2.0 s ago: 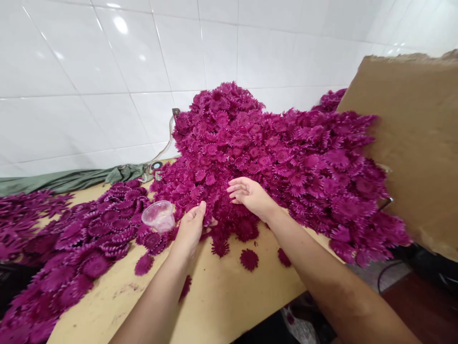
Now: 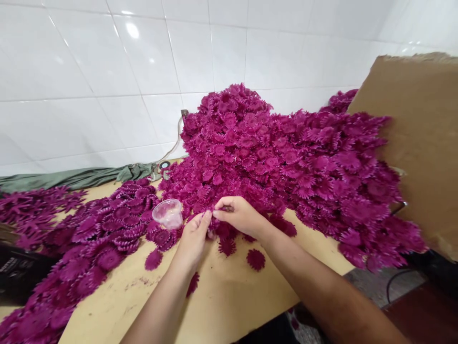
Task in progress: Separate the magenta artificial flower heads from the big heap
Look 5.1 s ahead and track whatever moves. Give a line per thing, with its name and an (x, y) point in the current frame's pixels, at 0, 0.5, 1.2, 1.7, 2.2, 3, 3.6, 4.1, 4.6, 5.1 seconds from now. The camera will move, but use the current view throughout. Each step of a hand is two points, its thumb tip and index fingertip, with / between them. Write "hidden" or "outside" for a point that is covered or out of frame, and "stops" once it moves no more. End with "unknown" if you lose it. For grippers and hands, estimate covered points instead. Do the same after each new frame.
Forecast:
stack of magenta flower heads: (211, 214) (203, 221) (214, 213) (211, 224) (215, 212) (207, 217) (212, 231) (209, 215) (203, 223) (209, 219)
magenta flower head: hidden (252, 176) (222, 208) hidden hidden hidden hidden hidden hidden hidden
magenta flower head: hidden hidden hidden (253, 169) (218, 208) hidden hidden hidden hidden hidden
magenta flower head: hidden hidden hidden hidden hidden hidden (252, 173) (213, 213) hidden hidden
magenta flower head: hidden hidden hidden hidden hidden hidden hidden hidden (259, 176) (214, 218)
left hand: (217, 209)/(213, 226) (217, 218)/(214, 225) (223, 213)/(222, 219) (223, 217)/(218, 229) (219, 212)/(219, 224) (220, 209)/(210, 225) (222, 224)/(214, 236) (213, 209)/(209, 227) (220, 224)/(215, 229) (213, 213)/(208, 229)
right hand: (213, 214)/(215, 215) (246, 179)/(245, 175) (221, 209)/(223, 217) (247, 173)/(245, 171) (217, 208)/(219, 211) (215, 213)/(214, 206) (246, 179)/(243, 179) (211, 218)/(211, 219) (252, 181)/(257, 169) (214, 223)/(213, 222)

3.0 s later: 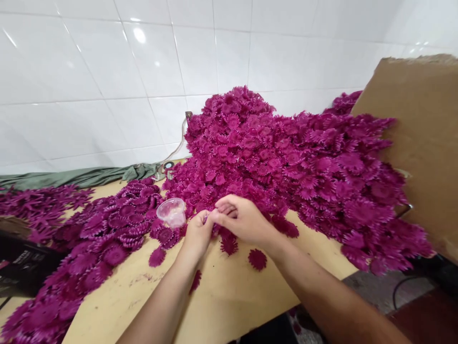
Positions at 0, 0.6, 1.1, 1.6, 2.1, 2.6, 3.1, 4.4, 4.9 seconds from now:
stack of magenta flower heads: (210, 216) (214, 230) (211, 214) (205, 221) (211, 218) (203, 225) (210, 217) (214, 222) (199, 226)
magenta flower head: hidden (254, 173) (216, 212) hidden hidden hidden hidden hidden hidden
magenta flower head: hidden hidden hidden (260, 177) (217, 217) hidden hidden hidden hidden
magenta flower head: hidden hidden hidden hidden hidden (253, 176) (214, 218) hidden hidden
left hand: (222, 209)/(212, 224) (224, 223)/(216, 234) (216, 208)/(212, 226) (222, 223)/(217, 228) (215, 212)/(211, 228) (217, 224)/(213, 231) (213, 212)/(214, 227) (221, 224)/(214, 234) (215, 228)/(211, 236)
right hand: (217, 212)/(217, 205) (247, 179)/(245, 179) (214, 217)/(213, 218) (253, 181)/(259, 170) (216, 222)/(215, 221) (252, 180)/(252, 173) (213, 224)/(213, 223) (220, 212)/(219, 217) (254, 179)/(255, 173)

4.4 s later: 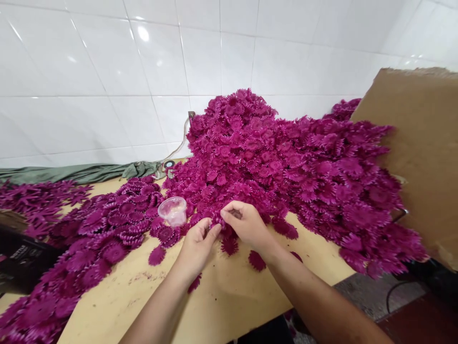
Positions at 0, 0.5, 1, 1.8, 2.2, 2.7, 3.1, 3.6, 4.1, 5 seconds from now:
stack of magenta flower heads: (217, 221) (202, 224) (218, 222) (220, 214) (224, 214) (227, 210) (229, 213) (232, 208) (236, 209) (229, 207)
magenta flower head: hidden (261, 178) (221, 216) hidden hidden hidden hidden hidden hidden hidden
left hand: (223, 224)/(216, 233) (218, 226)/(213, 235) (224, 229)/(220, 237) (220, 225)/(221, 223) (221, 220)/(222, 209) (224, 217)/(228, 202) (231, 215)/(235, 202) (233, 213)/(232, 200) (232, 207)/(236, 208) (228, 206)/(224, 216)
right hand: (223, 211)/(222, 216) (256, 180)/(257, 174) (221, 216)/(222, 218) (221, 216)/(220, 224) (228, 207)/(235, 223) (228, 208)/(225, 212) (233, 202)/(238, 217) (235, 205)/(235, 213) (237, 205)/(234, 212) (227, 213)/(226, 209)

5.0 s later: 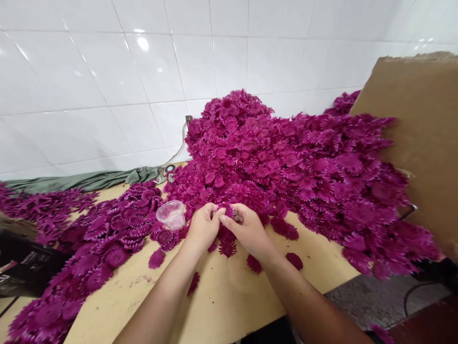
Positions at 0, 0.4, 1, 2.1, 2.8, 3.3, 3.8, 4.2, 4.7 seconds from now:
stack of magenta flower heads: (225, 209) (225, 208) (222, 211) (241, 211) (236, 208) (217, 258) (237, 200) (235, 201) (232, 203)
magenta flower head: hidden hidden hidden (215, 192) (230, 201) hidden hidden hidden hidden
left hand: (223, 208)/(220, 218) (226, 205)/(223, 217) (222, 215)/(217, 221) (217, 191)/(214, 187) (233, 202)/(230, 208) (217, 184)/(218, 191) (236, 192)/(238, 202) (242, 205)/(234, 212) (236, 200)/(233, 213)
right hand: (221, 216)/(222, 212) (223, 212)/(223, 208) (223, 208)/(223, 223) (242, 221)/(243, 219) (238, 214)/(248, 227) (233, 239)/(233, 252) (241, 203)/(240, 200) (236, 202)/(238, 196) (232, 204)/(232, 203)

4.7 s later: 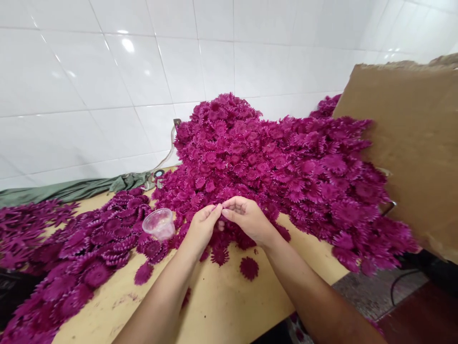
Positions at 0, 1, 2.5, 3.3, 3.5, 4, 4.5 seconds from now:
stack of magenta flower heads: (222, 209) (220, 208) (225, 207) (234, 219) (235, 218) (231, 219) (226, 217)
left hand: (226, 206)/(223, 220) (216, 208)/(214, 215) (225, 204)/(226, 207) (231, 212)/(236, 209) (238, 222)/(241, 214) (231, 224)/(236, 210) (228, 214)/(227, 221)
right hand: (221, 210)/(222, 209) (227, 208)/(230, 216) (225, 202)/(227, 210) (232, 215)/(241, 226) (237, 209)/(241, 226) (232, 214)/(236, 227) (228, 211)/(237, 230)

